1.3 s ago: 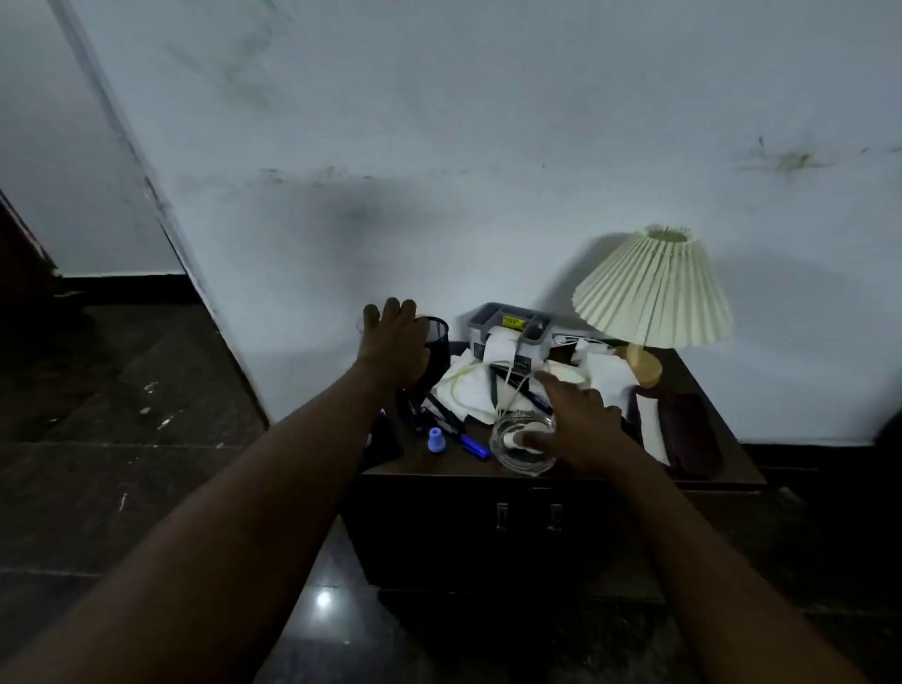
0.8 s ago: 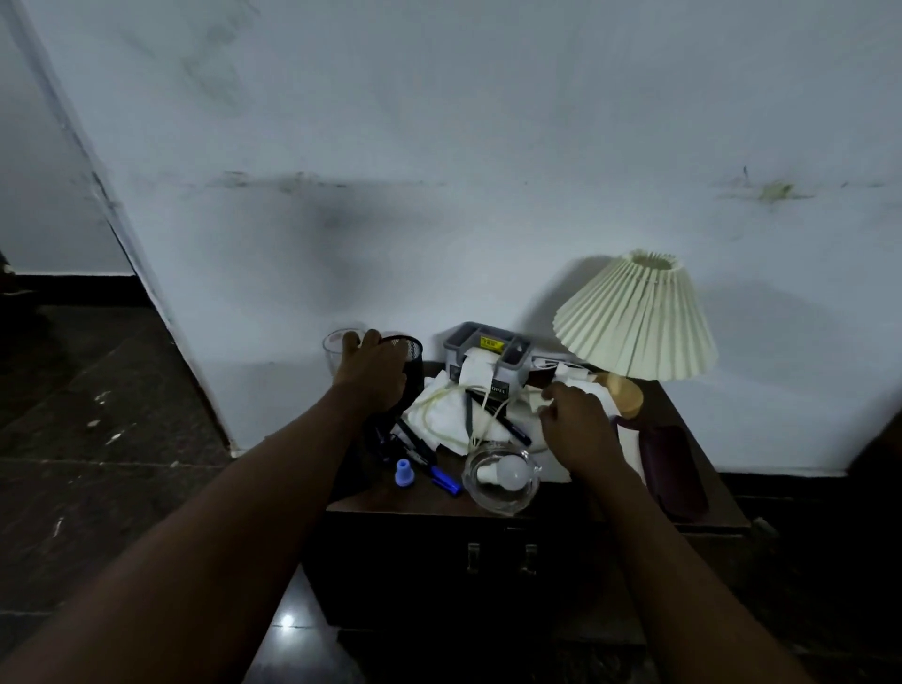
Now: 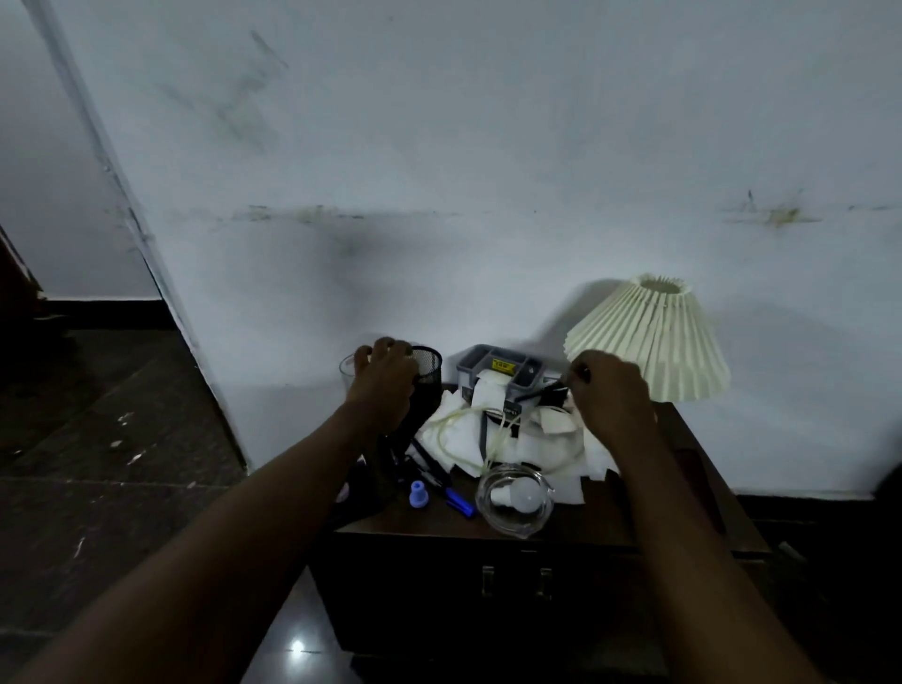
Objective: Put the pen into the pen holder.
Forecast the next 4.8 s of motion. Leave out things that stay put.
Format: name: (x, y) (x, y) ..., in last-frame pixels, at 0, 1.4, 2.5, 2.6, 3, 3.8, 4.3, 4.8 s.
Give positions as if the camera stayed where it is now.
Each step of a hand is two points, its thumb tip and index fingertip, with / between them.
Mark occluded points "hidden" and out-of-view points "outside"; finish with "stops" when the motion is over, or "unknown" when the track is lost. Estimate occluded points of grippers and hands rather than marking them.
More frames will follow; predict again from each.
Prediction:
black mesh pen holder: (421, 386) (598, 484) stops
black pen: (547, 389) (621, 449) (623, 451) (622, 452) (615, 449) (602, 444) stops
slim pen with a silver end: (483, 432) hidden (458, 428) (450, 423) (436, 419) (652, 432) (617, 446) (614, 442)
left hand: (405, 391)/(411, 374) (523, 440)/(519, 423) (460, 418)/(466, 427) (452, 415)/(459, 421) (436, 405)/(429, 409) (483, 389)/(484, 391) (421, 422)/(414, 430) (456, 511)/(461, 495)
right hand: (574, 374)/(575, 379) (621, 432)/(623, 407) (641, 426)/(628, 402) (635, 427)/(623, 403) (620, 420)/(613, 402) (679, 400)/(675, 399) (619, 436)/(620, 425) (636, 442)/(641, 426)

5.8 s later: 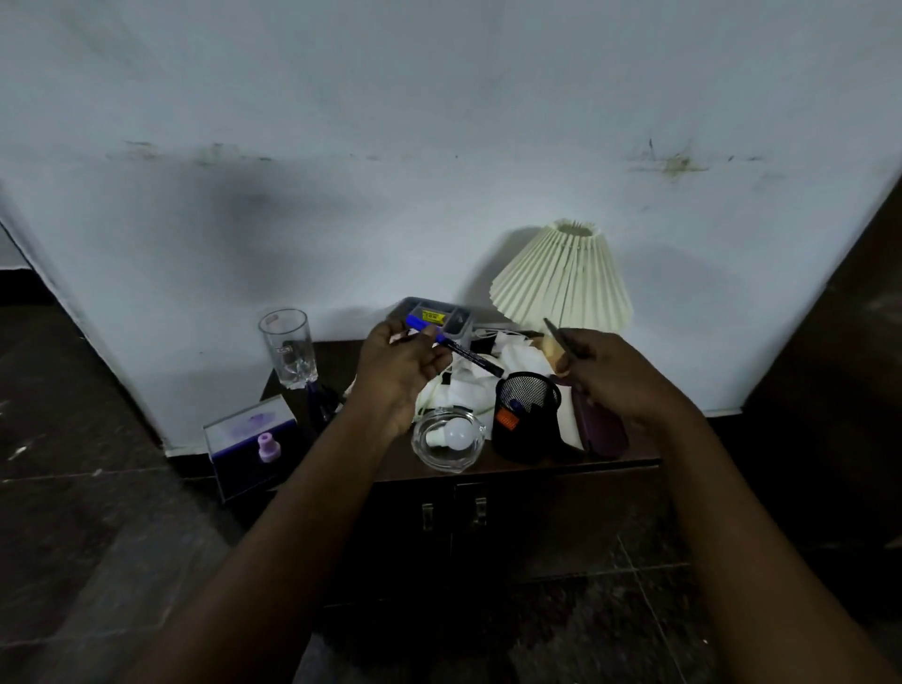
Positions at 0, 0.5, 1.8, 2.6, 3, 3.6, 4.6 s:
marker with a blue cap: (455, 347) (457, 352) (504, 399) (505, 398) (505, 398) (498, 389) (490, 378)
black marker pen: hidden hidden (367, 421) (488, 326) (494, 374) (488, 377) hidden
left hand: (435, 332)/(425, 324) (432, 352)/(421, 347) (343, 392)/(349, 392) (473, 310)/(466, 295) (503, 360)/(501, 352) (492, 389)/(491, 358) (461, 366)/(462, 357)
right hand: (566, 366)/(546, 348) (540, 392)/(530, 388) (512, 386)/(498, 387) (542, 363)/(539, 364) (553, 388)/(542, 383) (506, 411)/(496, 379) (483, 378)/(496, 380)

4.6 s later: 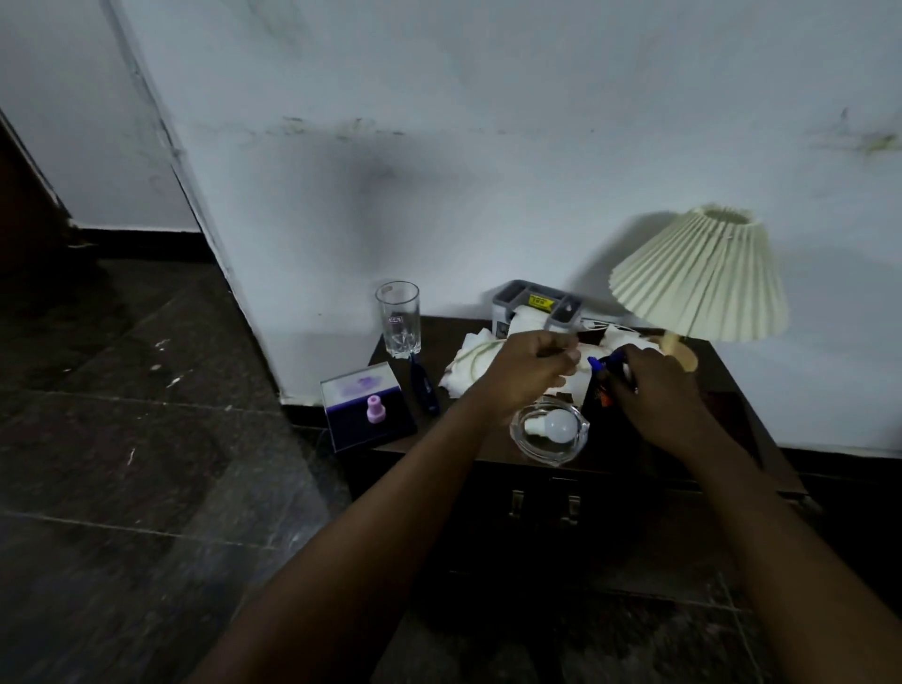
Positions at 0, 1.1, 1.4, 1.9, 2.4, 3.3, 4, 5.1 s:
black mesh pen holder: (615, 409) (640, 412) (640, 415) (648, 411) (644, 409) (646, 410) (644, 412) (453, 265)
marker with a blue cap: (605, 372) (669, 359) (689, 357) (690, 359) (673, 361) (651, 370) (641, 381) (450, 222)
left hand: (574, 356)/(575, 347) (633, 368)/(637, 380) (633, 400)/(619, 396) (636, 401)/(631, 384) (633, 385)/(637, 364) (640, 386)/(626, 373) (608, 385)/(618, 353) (469, 267)/(451, 215)
right hand: (596, 372)/(609, 376) (655, 358)/(664, 362) (673, 359)/(684, 362) (670, 357)/(682, 364) (653, 367)/(653, 372) (691, 380)/(677, 349) (688, 398)/(679, 395) (441, 277)/(466, 224)

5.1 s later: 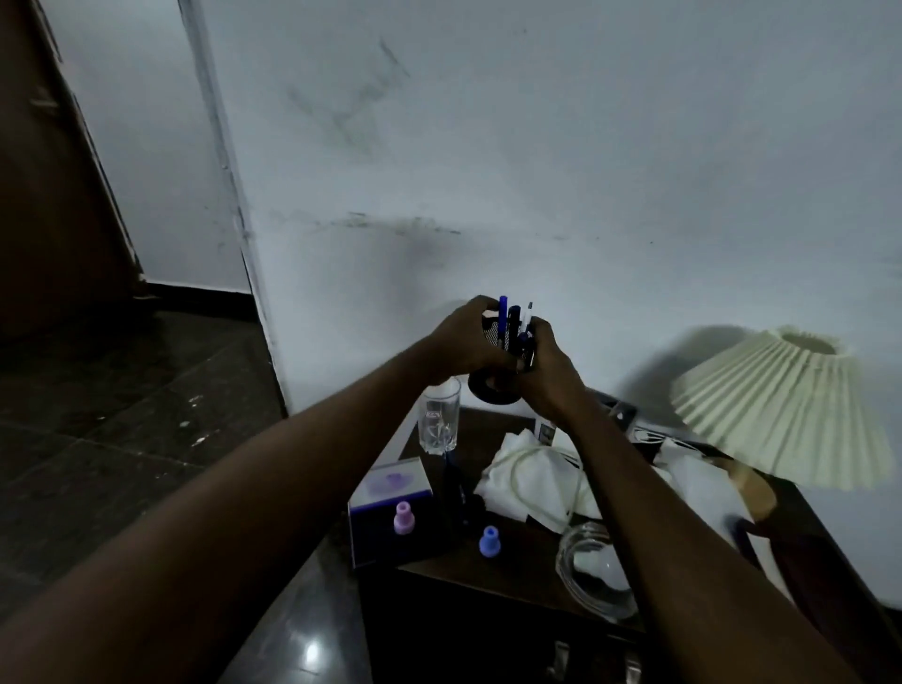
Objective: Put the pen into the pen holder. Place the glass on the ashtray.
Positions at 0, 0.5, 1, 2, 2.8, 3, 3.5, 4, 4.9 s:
black mesh pen holder: (500, 364) (476, 385) (479, 402) stops
slim pen with a silver end: (527, 326) (493, 358) (492, 375) stops
marker with a blue cap: (502, 323) (478, 354) (474, 370) stops
clear drinking glass: (438, 416) (438, 416) (438, 416) (611, 497) (625, 545) (619, 538) (621, 530) (571, 521) (279, 464)
round glass ashtray: (599, 571) (599, 571) (599, 571) (599, 571) (612, 578) (608, 577) (619, 566) (576, 556) (298, 494)
white light bulb: (602, 566) (602, 566) (602, 566) (751, 513) hidden hidden hidden (656, 557) (681, 569)
left hand: (519, 371)/(503, 314) (486, 372)/(485, 371) (475, 374)/(453, 366) (643, 535)/(602, 413) (683, 614)/(576, 502) (691, 630)/(570, 519) (674, 581)/(580, 498) (622, 573)/(543, 487) (336, 504)/(263, 448)
right hand: (489, 379)/(518, 325) (467, 408)/(491, 368) (493, 377)/(519, 349) (740, 528)/(755, 494) (693, 579)/(723, 567) (685, 578)/(718, 573) (678, 573)/(688, 571) (648, 543)/(685, 552) (486, 478)/(487, 467)

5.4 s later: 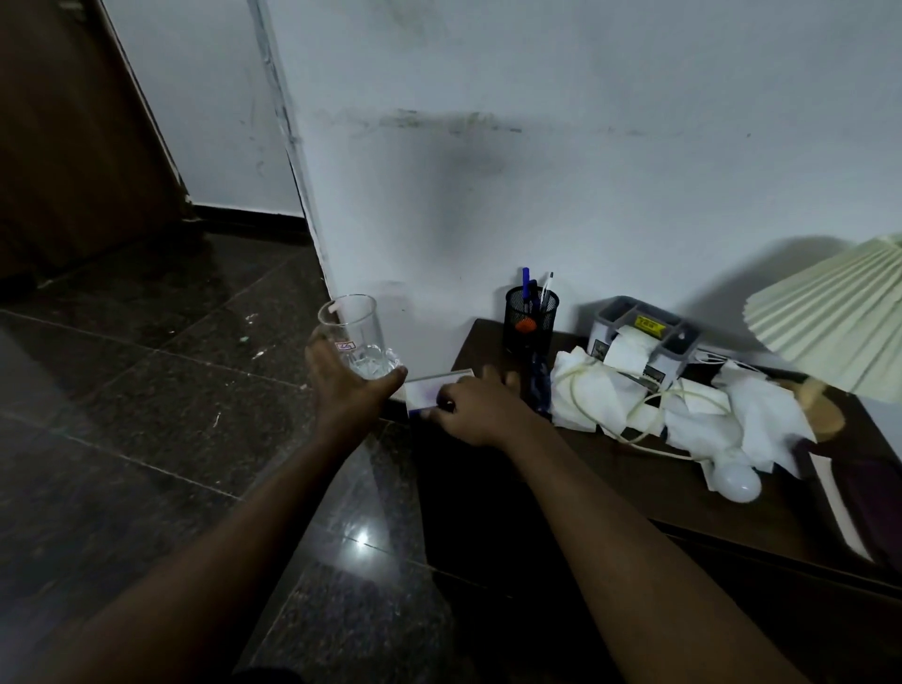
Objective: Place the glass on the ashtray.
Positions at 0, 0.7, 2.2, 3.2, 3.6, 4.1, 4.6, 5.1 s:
clear drinking glass: (355, 336) (490, 328) (487, 336) stops
round glass ashtray: (371, 367) (495, 358) (486, 366) stops
ink pad with hinged lid: (435, 405) (487, 424) (464, 437) (464, 420) (443, 414) (476, 421) (456, 419) (476, 420)
small blue stamp: (547, 447) (547, 447) (547, 447) (547, 447) (547, 447) (548, 447) (471, 408) (472, 414)
left hand: (401, 373)/(337, 327) (521, 370)/(473, 321) (407, 467)/(434, 448) (427, 420)/(435, 424) (440, 433)/(435, 426) (459, 405)/(441, 400) (438, 404)/(422, 386) (444, 402)/(434, 383)
right hand: (424, 410)/(442, 409) (498, 431)/(497, 426) (517, 398)/(512, 394) (497, 407)/(497, 415) (448, 417)/(441, 402) (551, 447)/(551, 443) (473, 415)/(468, 388) (560, 404)/(562, 410)

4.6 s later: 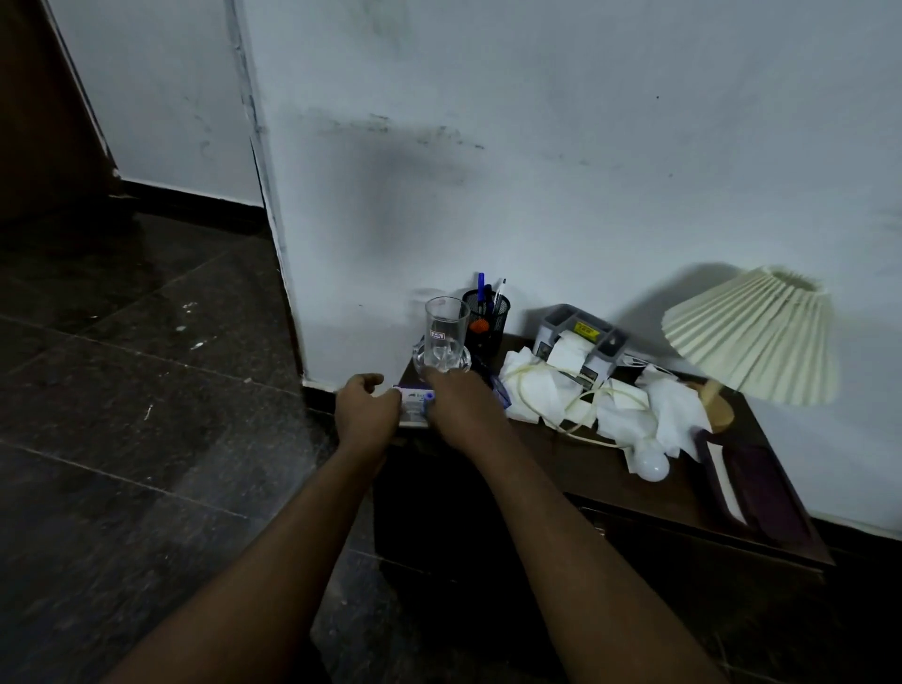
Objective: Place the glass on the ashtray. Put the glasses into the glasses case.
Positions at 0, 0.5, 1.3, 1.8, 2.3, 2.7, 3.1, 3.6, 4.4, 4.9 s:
ink pad with hinged lid: (413, 409) (432, 410) stops
blue-framed eyeglasses: (498, 389) (500, 384) (572, 438) (644, 472) (756, 472) (755, 481) (753, 490) (599, 444) (652, 394) (589, 433)
maroon glasses case: (751, 487) (751, 487) (751, 487) (743, 483) (779, 490) (784, 491) (772, 479) (617, 434) (600, 428) (589, 421)
left hand: (398, 395)/(381, 378) (403, 392)/(394, 375) (576, 417)/(587, 434) (652, 472)/(660, 478) (773, 479)/(773, 476) (781, 472)/(766, 471) (745, 462)/(740, 475) (578, 404)/(626, 419) (562, 414)/(589, 406) (558, 407)/(604, 409)
right hand: (430, 405)/(426, 380) (508, 398)/(509, 403) (589, 463)/(580, 441) (759, 482)/(798, 491) (824, 508)/(826, 507) (826, 503)/(826, 505) (831, 480)/(820, 475) (662, 440)/(664, 425) (676, 401)/(664, 416) (601, 428)/(594, 427)

